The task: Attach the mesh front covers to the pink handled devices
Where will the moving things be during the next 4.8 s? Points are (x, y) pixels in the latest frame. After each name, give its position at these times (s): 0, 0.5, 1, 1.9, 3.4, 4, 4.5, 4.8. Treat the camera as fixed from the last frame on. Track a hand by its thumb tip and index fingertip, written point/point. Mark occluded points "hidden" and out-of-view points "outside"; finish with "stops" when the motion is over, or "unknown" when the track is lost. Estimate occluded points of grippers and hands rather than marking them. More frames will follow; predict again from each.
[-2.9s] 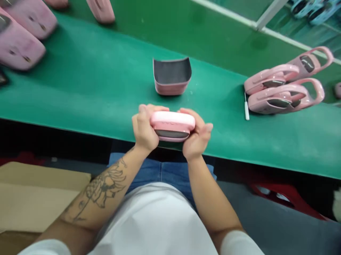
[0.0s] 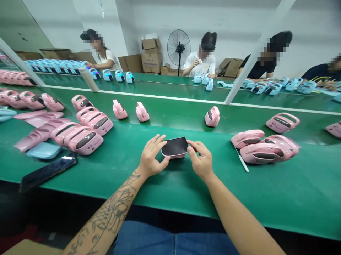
pink handled device: (142, 112) (142, 112) (149, 131) (170, 190) (181, 197) (184, 194) (185, 188) (180, 185)
pink mesh front cover: (175, 147) (196, 145) (198, 147) (179, 204) (183, 213) (185, 209) (181, 203) (178, 196)
left hand: (169, 158)/(169, 143) (159, 124)/(152, 114) unknown
right hand: (190, 146)/(186, 141) (214, 138)/(188, 139) (211, 138)/(189, 137) (171, 222)/(182, 182) (178, 236)/(174, 205) (178, 234)/(175, 200) unknown

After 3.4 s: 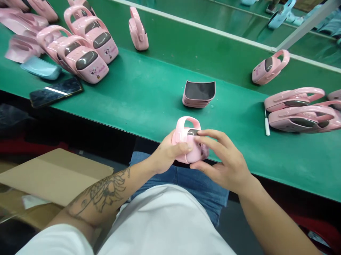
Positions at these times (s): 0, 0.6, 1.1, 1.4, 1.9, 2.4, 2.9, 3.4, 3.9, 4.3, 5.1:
pink handled device: (188, 142) (189, 141) (180, 137) (182, 133) (177, 127) (180, 124) (180, 129) (198, 134) (199, 134) (201, 133) (235, 136)
pink mesh front cover: (197, 149) (194, 150) (173, 146) (182, 138) (177, 127) (184, 125) (179, 140) (206, 144) hidden hidden (236, 146)
left hand: (195, 146)/(198, 127) (196, 140)/(200, 129) (194, 142)/(196, 124) (185, 131)/(193, 124) (171, 113)/(187, 114) (167, 112)/(183, 114) (153, 111)/(174, 117) (189, 151)/(190, 118) (198, 151)/(199, 123) (199, 151)/(205, 122) (211, 124)/(218, 126)

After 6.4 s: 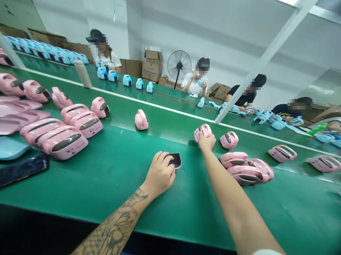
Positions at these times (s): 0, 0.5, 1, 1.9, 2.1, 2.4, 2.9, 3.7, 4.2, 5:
pink handled device: (203, 133) (210, 139) stops
pink handled device: (141, 120) (141, 120) (141, 120) (141, 120) (141, 120) (141, 120) (149, 120) (160, 220) (162, 221) (163, 228)
pink mesh front cover: (198, 135) (206, 141) stops
pink mesh front cover: (174, 160) (177, 160) (174, 162) (176, 161) (200, 176) (209, 165) (211, 164) (173, 226) (173, 229) (173, 236)
left hand: (174, 168)/(173, 170) (173, 168)/(176, 170) (172, 169)/(174, 170) (181, 171)/(179, 170) (204, 193)/(203, 188) (165, 136)/(161, 124) (154, 118)/(148, 116) (165, 247)/(160, 193) (173, 249)/(164, 193) (168, 235)/(170, 202)
right hand: (204, 133)/(207, 133) (202, 145)/(206, 141) (181, 170)/(181, 165) (191, 165)/(189, 160) (213, 167)/(189, 164) (223, 162)/(200, 155) (227, 161)/(204, 153) (167, 245)/(177, 197) outside/(175, 199) outside/(168, 219)

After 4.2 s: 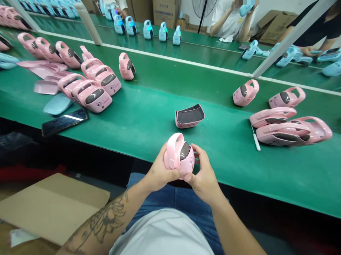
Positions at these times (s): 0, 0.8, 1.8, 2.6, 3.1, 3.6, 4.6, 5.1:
pink handled device: (178, 155) (177, 161) (175, 157) (178, 153) (179, 153) (168, 156) (184, 160) (185, 161)
pink mesh front cover: (188, 163) (188, 166) (183, 154) (178, 150) (177, 158) (170, 165) (191, 169) (194, 168)
left hand: (187, 173)/(180, 138) (183, 164)/(186, 145) (178, 141)/(186, 140) (169, 138)/(184, 138) (163, 141)/(176, 141) unknown
right hand: (184, 177)/(191, 146) (185, 179)/(184, 154) (186, 169)/(185, 145) (192, 150)/(177, 156) (186, 164)/(182, 152) (169, 173)/(184, 147) (190, 171)/(196, 145) (191, 171)/(195, 147)

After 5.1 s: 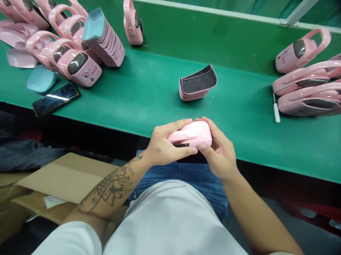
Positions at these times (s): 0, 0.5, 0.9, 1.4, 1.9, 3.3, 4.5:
pink handled device: (192, 135) (201, 140) (211, 138) (211, 136) (209, 134) (209, 129) (205, 135)
pink mesh front cover: (200, 145) hidden hidden hidden hidden (208, 141) (213, 146)
left hand: (196, 153)/(191, 122) (205, 150)/(205, 127) (215, 152)/(210, 131) (210, 147)/(210, 131) (211, 144)/(215, 125) (195, 126)/(199, 114) (209, 149)/(209, 122)
right hand: (197, 147)/(201, 121) (219, 132)/(203, 122) (214, 145)/(198, 126) (216, 129)/(198, 121) (230, 125)/(205, 122) (220, 142)/(229, 118) (206, 145)/(221, 121)

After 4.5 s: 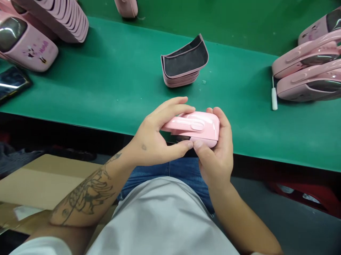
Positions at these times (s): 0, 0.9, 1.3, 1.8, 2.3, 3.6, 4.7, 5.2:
pink handled device: (193, 129) (198, 134) (199, 129) (200, 131) (216, 128) (217, 133) (241, 17) (241, 17)
pink mesh front cover: (204, 142) (213, 147) (211, 141) (213, 141) (211, 140) (213, 145) (232, 23) (232, 23)
pink mesh front cover: (184, 59) (184, 59) (184, 59) (184, 59) (184, 59) (184, 59) (207, 21) (248, 23)
left hand: (197, 147)/(197, 113) (193, 153)/(194, 117) (193, 149)/(194, 112) (197, 142)/(201, 111) (200, 144)/(209, 107) (213, 146)/(222, 113) (198, 36)/(208, 33) (154, 3)/outside
right hand: (194, 141)/(214, 110) (192, 144)/(209, 113) (193, 143)/(212, 110) (198, 142)/(200, 107) (236, 140)/(235, 118) (217, 145)/(235, 120) outside/(233, 21) (283, 20)/(232, 18)

